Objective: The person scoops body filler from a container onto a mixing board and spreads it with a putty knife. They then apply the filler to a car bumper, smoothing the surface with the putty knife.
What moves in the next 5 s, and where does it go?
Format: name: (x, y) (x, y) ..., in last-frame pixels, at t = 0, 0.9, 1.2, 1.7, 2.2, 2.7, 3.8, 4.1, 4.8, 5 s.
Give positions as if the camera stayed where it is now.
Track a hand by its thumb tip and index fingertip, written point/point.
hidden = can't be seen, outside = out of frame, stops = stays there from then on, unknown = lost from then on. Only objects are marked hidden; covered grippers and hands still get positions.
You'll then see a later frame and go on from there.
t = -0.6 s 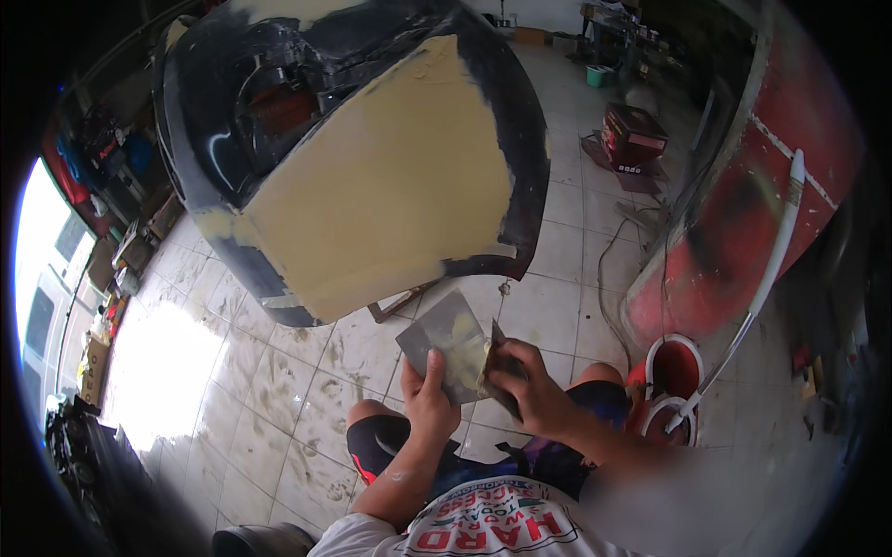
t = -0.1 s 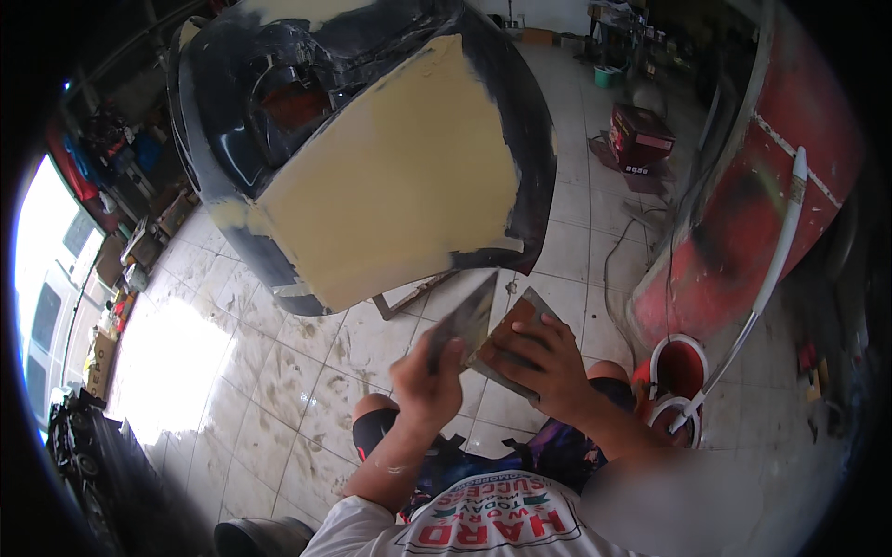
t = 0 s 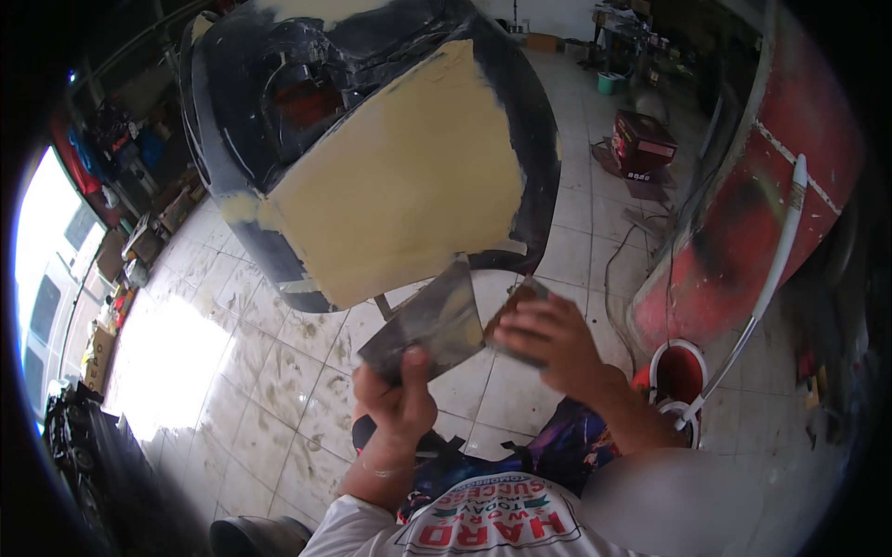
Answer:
grey metal mixing plate smeared with filler: (426, 329) (471, 310) (436, 313) (466, 304) (462, 325) (475, 312) (477, 309) (480, 313) (479, 318) (479, 320)
metal putty spreader with brown grip: (521, 322) (462, 86) (552, 175) (576, 289) (486, 109) (447, 85) (446, 77) (446, 79) (441, 87) (454, 109)
left hand: (408, 347)/(408, 333) (448, 311)/(459, 297) (417, 321)/(416, 298) (459, 310)/(454, 295) (449, 325)/(451, 302) (456, 311)/(464, 289) (460, 313)/(467, 290) (460, 317)/(467, 291) (463, 322)/(475, 304) (463, 325)/(475, 312)
right hand: (539, 352)/(493, 331) (464, 123)/(428, 86) (543, 213)/(527, 168) (571, 326)/(554, 302) (511, 147)/(451, 114) (463, 130)/(410, 103) (464, 124)/(411, 101) (457, 123)/(405, 109) (457, 134)/(404, 120) (470, 154)/(417, 140)

